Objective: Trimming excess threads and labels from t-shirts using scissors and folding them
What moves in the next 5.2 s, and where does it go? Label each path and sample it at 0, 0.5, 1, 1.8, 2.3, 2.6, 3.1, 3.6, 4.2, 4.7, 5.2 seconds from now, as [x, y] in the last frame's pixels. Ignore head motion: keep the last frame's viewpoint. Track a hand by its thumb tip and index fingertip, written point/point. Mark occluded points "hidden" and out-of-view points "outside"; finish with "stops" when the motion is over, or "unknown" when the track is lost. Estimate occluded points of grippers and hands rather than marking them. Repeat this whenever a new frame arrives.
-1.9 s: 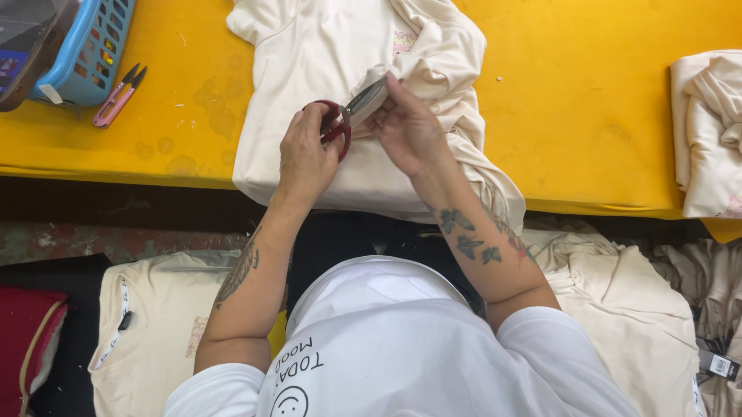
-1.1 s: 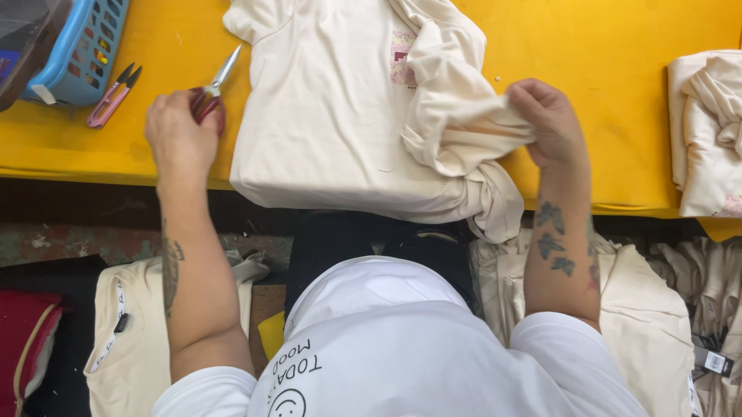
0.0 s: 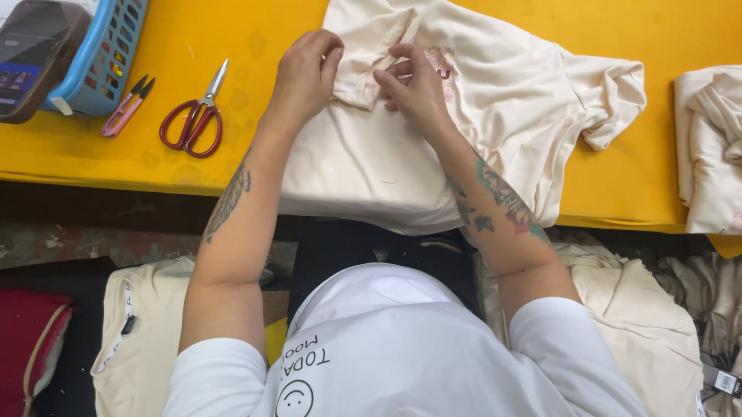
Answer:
cream t-shirt with pink logo: [446, 110] [451, 111] [460, 111] [462, 114] stops
red-handled scissors: [202, 111] [202, 111] [202, 111] [202, 111] [202, 111] [201, 103] [258, 107] [298, 119] [306, 113] [300, 116] [305, 111]
left hand: [337, 52]/[339, 52] [371, 30]/[371, 33] [284, 49]/[272, 30] [340, 105]/[333, 82] [213, 99]/[191, 75] [189, 111]/[168, 101] [277, 137]/[262, 107] [283, 145]/[291, 113] [286, 139]/[296, 110] [277, 139]/[289, 112] [285, 135]/[295, 103]
right hand: [377, 71]/[389, 56] [402, 82]/[404, 76] [456, 25]/[433, 24] [408, 100]/[435, 83] [400, 90]/[412, 68] [394, 87]/[399, 69] [383, 88]/[379, 72] [373, 92]/[367, 75] [368, 96]/[362, 82] [366, 97]/[357, 84] [361, 104]/[366, 85]

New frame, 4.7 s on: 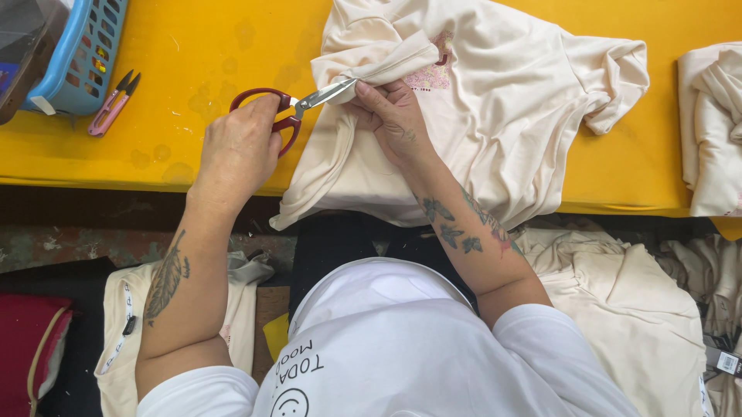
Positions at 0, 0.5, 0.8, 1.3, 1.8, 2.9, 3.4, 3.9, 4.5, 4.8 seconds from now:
cream t-shirt with pink logo: [458, 107] [457, 106] [456, 106] [453, 107] [451, 106] [451, 107] [439, 103] [430, 107] [447, 89] [449, 94]
red-handled scissors: [290, 110] [295, 104] [297, 107] [296, 110] [295, 114] [246, 96] [222, 111] [222, 111] [233, 100] [211, 106]
left hand: [268, 135]/[279, 106] [275, 130]/[285, 96] [276, 133]/[285, 99] [274, 135]/[284, 103] [279, 138]/[285, 110] [245, 115]/[236, 94] [26, 77]/[16, 51] outside [268, 127]/[264, 96] [313, 88]/[301, 61]
right hand: [358, 88]/[348, 75] [353, 96]/[358, 75] [349, 100]/[351, 82] [347, 102]/[351, 80] [342, 106]/[344, 87] [349, 91]/[347, 80] [366, 96]/[364, 81] [367, 104]/[363, 88] [389, 72]/[370, 62] [393, 73]/[370, 66]

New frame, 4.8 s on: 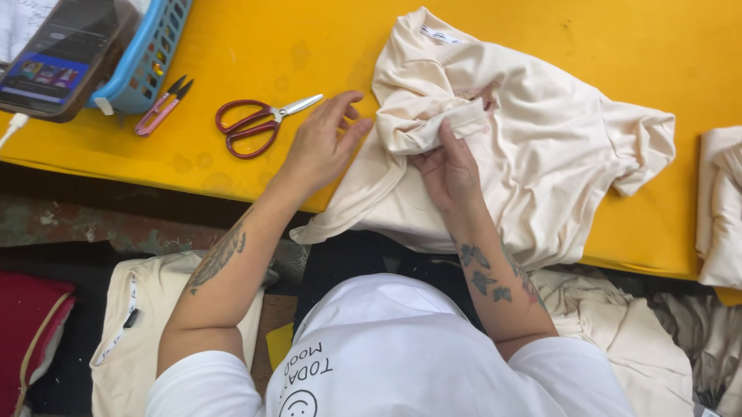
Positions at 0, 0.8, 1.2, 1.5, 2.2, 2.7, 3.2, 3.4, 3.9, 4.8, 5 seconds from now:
cream t-shirt with pink logo: [499, 145] [504, 152] [493, 159] [495, 161] [475, 159] [460, 155] [475, 147] [470, 146] [432, 150] [427, 151] [426, 154]
left hand: [370, 122]/[360, 95] [344, 108]/[347, 94] [317, 99]/[315, 94] [325, 100]/[323, 93] [304, 108]/[318, 119] [399, 61]/[412, 55] [389, 64]/[411, 40] [380, 52]/[411, 15] unknown
right hand: [446, 117]/[425, 108] [473, 125]/[442, 113] [404, 211]/[406, 218] [391, 224]/[412, 226] [520, 119]/[525, 117] [528, 101]/[536, 103] [587, 77]/[603, 67] [553, 90]/[551, 82] [439, 120]/[451, 99] [415, 102]/[411, 89] [414, 105]/[413, 92]

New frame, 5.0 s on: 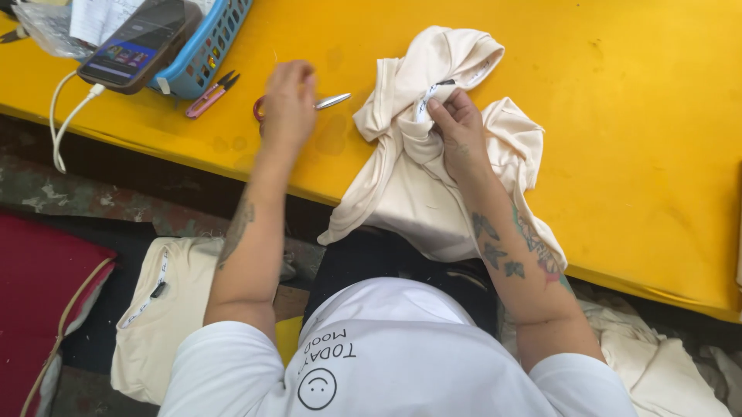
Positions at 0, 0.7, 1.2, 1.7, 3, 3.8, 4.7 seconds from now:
red-handled scissors: [311, 107] [307, 87] [360, 138] [373, 133] [299, 108] stops
pink thread snips: [212, 95] [212, 95] [212, 95] [212, 95] [212, 95] [221, 79] [405, 131]
left hand: [312, 78]/[314, 74] [309, 115]/[302, 99] [341, 165]/[350, 128] [353, 156]/[364, 121] [417, 117]/[413, 108] [226, 95]/[223, 75] [406, 142]/[408, 120]
right hand: [430, 100]/[431, 89] [420, 114]/[419, 102] [426, 106]/[422, 98] [425, 108]/[422, 100] [420, 109]/[416, 96] [418, 107]/[412, 93] [427, 106]/[420, 95]

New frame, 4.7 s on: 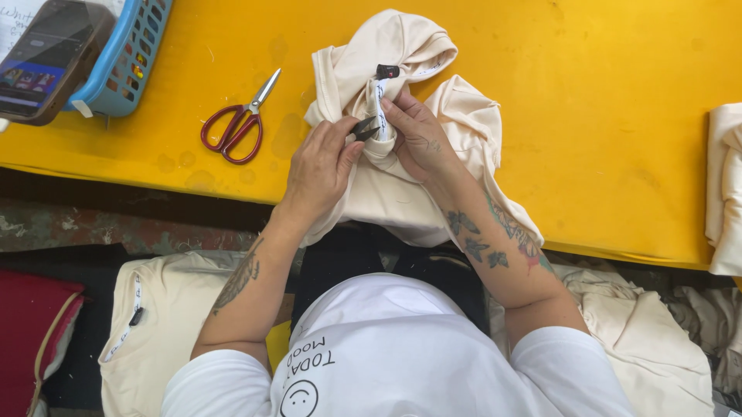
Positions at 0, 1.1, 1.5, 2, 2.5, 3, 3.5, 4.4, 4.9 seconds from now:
pink thread snips: [357, 133] [362, 117] [362, 121] [363, 117] [353, 128] [343, 129] [357, 132] [379, 122] [381, 122]
left hand: [361, 144]/[360, 119] [361, 126]/[363, 106] [361, 130]/[361, 108] [359, 125]/[362, 107] [362, 127]/[362, 117] [357, 132]/[358, 126] [367, 131]/[369, 125] [377, 136]/[377, 103] [376, 133]/[379, 105]

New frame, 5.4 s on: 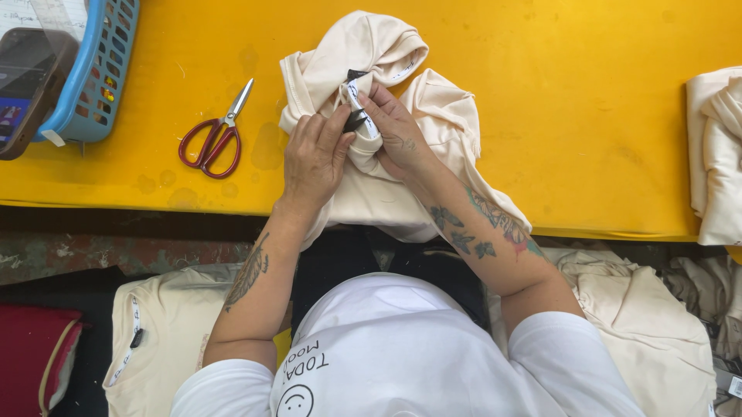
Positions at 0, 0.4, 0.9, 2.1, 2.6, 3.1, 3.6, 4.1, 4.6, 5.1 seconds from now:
pink thread snips: [351, 123] [353, 123] [336, 120] [334, 134] [305, 125] [349, 125] [350, 123] [350, 124] [342, 123] [351, 127]
left hand: [352, 135]/[350, 103] [351, 135]/[353, 104] [346, 132]/[340, 102] [345, 132]/[348, 122] [328, 122]/[328, 113] [352, 137]/[348, 110] [350, 130]/[347, 111] [350, 132]/[349, 107] [344, 132]/[346, 107] [354, 137]/[349, 109]

